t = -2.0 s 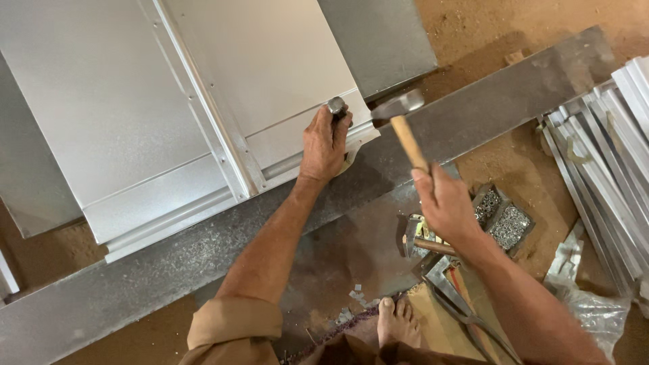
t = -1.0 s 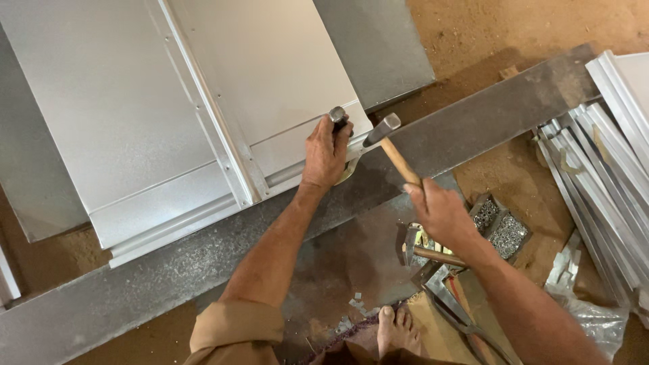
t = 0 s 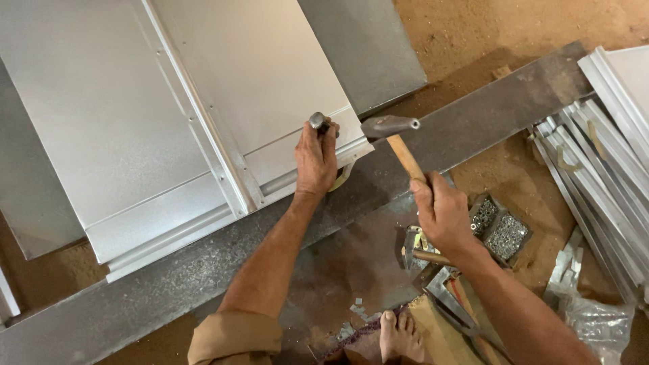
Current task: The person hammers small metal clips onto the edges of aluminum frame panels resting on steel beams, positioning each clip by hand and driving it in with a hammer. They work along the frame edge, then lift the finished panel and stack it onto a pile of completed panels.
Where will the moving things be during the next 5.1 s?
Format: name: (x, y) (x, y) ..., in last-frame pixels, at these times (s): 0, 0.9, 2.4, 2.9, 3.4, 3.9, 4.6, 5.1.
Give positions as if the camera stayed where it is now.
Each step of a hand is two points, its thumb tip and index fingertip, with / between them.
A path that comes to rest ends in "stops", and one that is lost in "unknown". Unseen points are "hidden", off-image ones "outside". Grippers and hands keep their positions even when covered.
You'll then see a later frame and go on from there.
aluminum panel with brass clip: (180, 117) (184, 116) (217, 160) (222, 149) (226, 144) (227, 148) (241, 135) (245, 132)
hammer with light wooden handle: (411, 164) (399, 278) stops
hammer with long dark handle: (434, 258) (451, 260) (434, 199) (466, 202) (456, 261) (462, 232) (447, 236) (431, 226)
steel punch: (319, 124) (282, 194) (273, 239) (279, 239) (277, 238) (275, 236) (303, 219) (308, 218)
left hand: (330, 128)/(326, 124) (294, 203)/(273, 198) (291, 239)/(286, 203) (294, 239)/(294, 206) (292, 236)/(292, 204) (292, 239)/(291, 204) (319, 222)/(313, 188) (326, 220)/(319, 186)
right hand: (419, 186)/(416, 192) (417, 258)/(426, 242) (403, 181)/(401, 158) (444, 208)/(450, 181) (437, 256)/(441, 228) (451, 240)/(452, 213) (433, 236)/(424, 227) (420, 221)/(414, 213)

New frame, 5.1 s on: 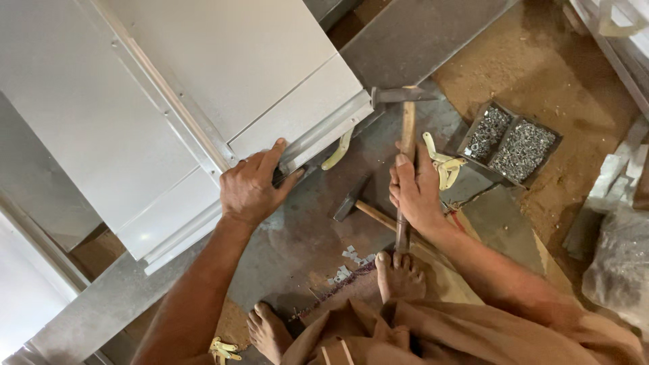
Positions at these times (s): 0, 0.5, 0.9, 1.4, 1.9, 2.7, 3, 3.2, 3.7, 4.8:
aluminum panel with brass clip: (177, 106) (174, 128) (171, 107) (144, 86) (127, 83) (174, 107) (125, 87) (147, 98) (149, 93) (119, 82)
hammer with long dark handle: (407, 162) (456, 127) (136, 251) (91, 256) (78, 243) (102, 191) (90, 225) (81, 278) (94, 255) (60, 255)
left hand: (300, 173)/(281, 140) (253, 207)/(232, 188) (276, 176)/(260, 162) (267, 168)/(260, 146) (256, 168)/(252, 155) (267, 173)/(257, 164) (270, 174)/(260, 164) (268, 172)/(262, 162) (268, 167)/(264, 157) (267, 172)/(255, 149)
right hand: (405, 154)/(402, 145) (453, 133)/(458, 122) (186, 225)/(153, 218) (133, 238)/(128, 242) (125, 236)/(141, 237) (139, 191)/(146, 185) (144, 219)/(141, 220) (143, 249)/(134, 279) (157, 232)/(149, 265) (128, 265)/(138, 254)

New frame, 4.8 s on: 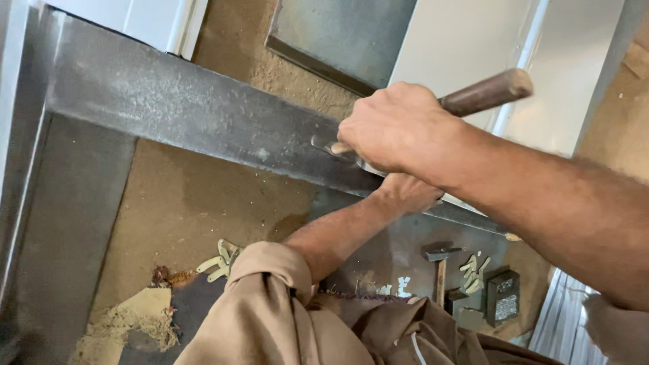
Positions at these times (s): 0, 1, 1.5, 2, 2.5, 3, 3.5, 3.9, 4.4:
aluminum panel with brass clip: (507, 66) (561, 131) outside (453, 109) (563, 183) stops
hammer with light wooden handle: (440, 278) (440, 278) (440, 278) (440, 278) (440, 278) (440, 278) (429, 274) (473, 296) (473, 296)
hammer with long dark handle: (436, 109) (421, 327) (421, 327) (421, 327) (421, 327) (421, 327) (421, 327) (386, 314) (546, 259)
steel punch: hidden (503, 213) outside (291, 212) (402, 268) (384, 292) stops
dark steel block: hidden hidden hidden hidden hidden (424, 300) (483, 188) (476, 143) (489, 146)
left hand: (441, 189)/(450, 169) (487, 195)/(490, 191) outside (300, 191)/(296, 201) (405, 271)/(399, 256) (453, 307)/(426, 283) (482, 212)/(474, 188) (466, 158)/(475, 136) (480, 160)/(496, 139)
right hand: (369, 145)/(366, 140) (407, 305)/(407, 301) (404, 262)/(404, 262) (394, 268)/(395, 268) (402, 290)/(409, 290) (431, 305)/(428, 299) (392, 277)/(402, 270) (367, 318)/(370, 298) (508, 243)/(506, 228)

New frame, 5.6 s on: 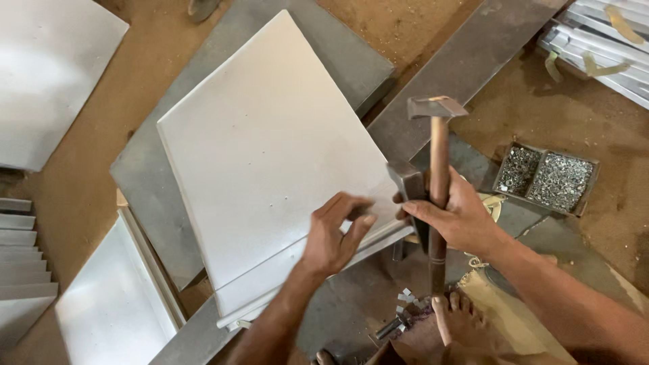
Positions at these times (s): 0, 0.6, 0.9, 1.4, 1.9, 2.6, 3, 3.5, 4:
aluminum panel with brass clip: (279, 172) (300, 170) (308, 186) (301, 171) (301, 171) (287, 162) (301, 161) (466, 53) outside
hammer with long dark handle: (439, 188) (475, 243) (526, 232) (424, 226) (475, 259) stops
dark steel block: (410, 191) (435, 235) (486, 216) (385, 252) (396, 295) hidden hidden hidden hidden
left hand: (359, 220)/(353, 214) (383, 300)/(374, 279) (353, 278)/(346, 260) (375, 225)/(400, 235) (386, 293)/(375, 285) (319, 244)/(303, 230) (365, 260)/(358, 239) (400, 183)/(400, 159) (383, 189)/(368, 162)
right hand: (411, 206)/(418, 186) (442, 273)/(436, 247) (478, 240)/(493, 215) (422, 246)/(436, 234) (459, 179)/(473, 163) (412, 301)/(418, 281) (406, 233)/(403, 217) (519, 158)/(506, 144) outside

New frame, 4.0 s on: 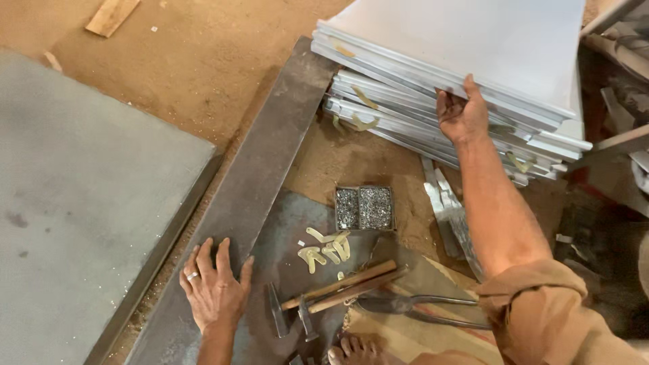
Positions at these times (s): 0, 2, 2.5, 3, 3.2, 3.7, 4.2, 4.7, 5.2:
aluminum panel: outside outside outside outside outside outside hidden outside (69, 310)
left hand: (249, 264)/(223, 242) outside outside outside outside outside unknown

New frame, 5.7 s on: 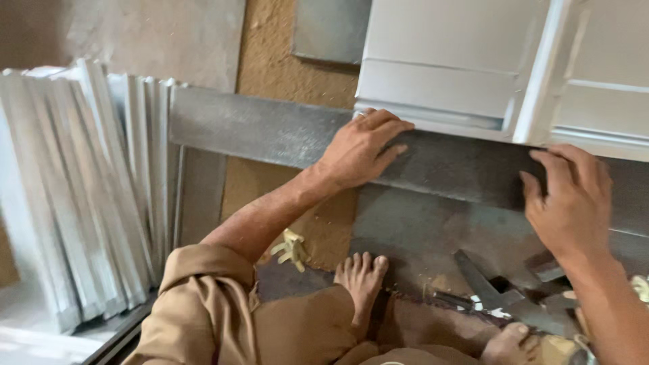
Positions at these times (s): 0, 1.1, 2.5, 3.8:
aluminum panel: (517, 66) (490, 103) (546, 71) (549, 64)
curved brass clip: hidden (296, 231) (348, 138) (353, 121)
left hand: (396, 150)/(401, 128) (298, 229)/(286, 229) (333, 146)/(336, 130) (357, 128)/(356, 117)
right hand: (524, 184)/(532, 169) (447, 276)/(449, 269) (409, 135)/(418, 128) (420, 136)/(431, 134)

